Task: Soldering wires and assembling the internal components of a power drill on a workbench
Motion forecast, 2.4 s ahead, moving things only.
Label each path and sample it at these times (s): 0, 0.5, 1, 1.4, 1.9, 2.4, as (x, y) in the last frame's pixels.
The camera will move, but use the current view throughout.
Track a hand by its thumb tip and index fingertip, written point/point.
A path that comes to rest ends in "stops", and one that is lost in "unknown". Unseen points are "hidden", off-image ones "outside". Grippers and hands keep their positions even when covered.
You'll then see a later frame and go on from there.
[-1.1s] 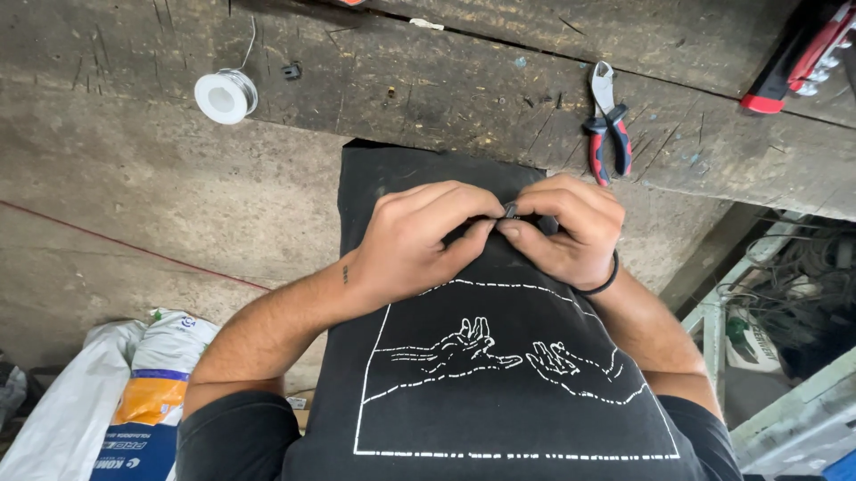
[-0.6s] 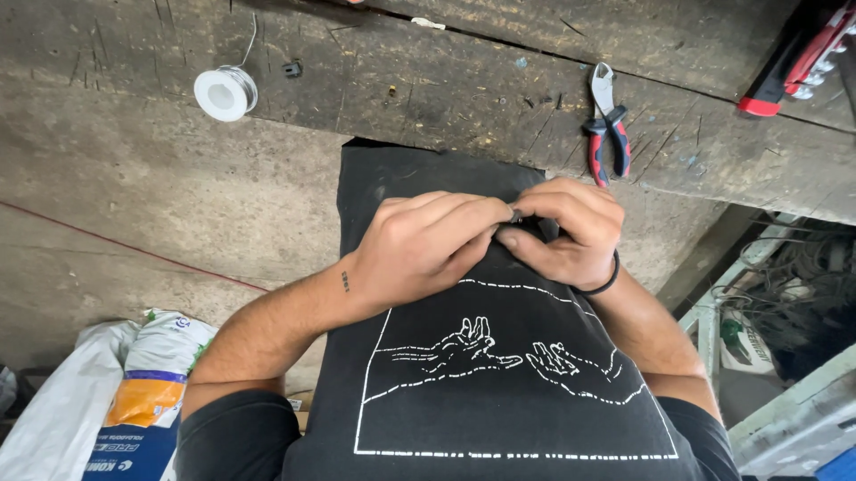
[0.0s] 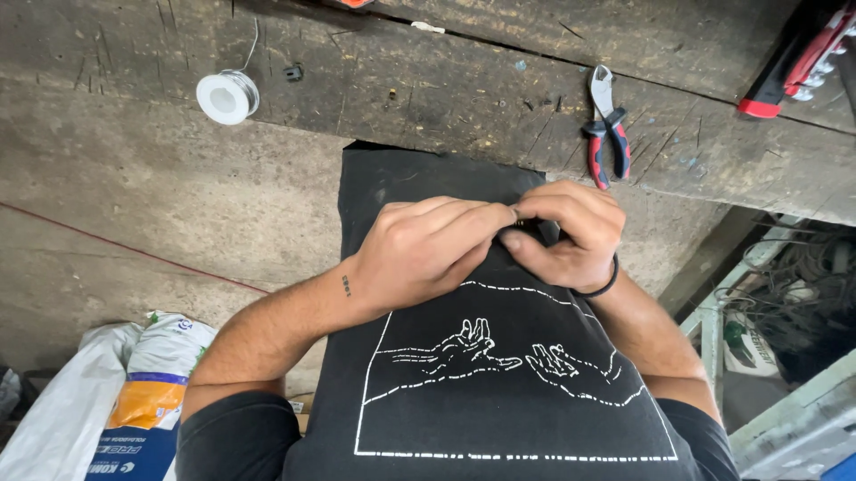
right hand: (504, 236)/(515, 216) (509, 240)/(514, 220) (512, 227)/(518, 230) (505, 228)/(512, 225) (509, 229)/(515, 223) (515, 221)/(522, 234)

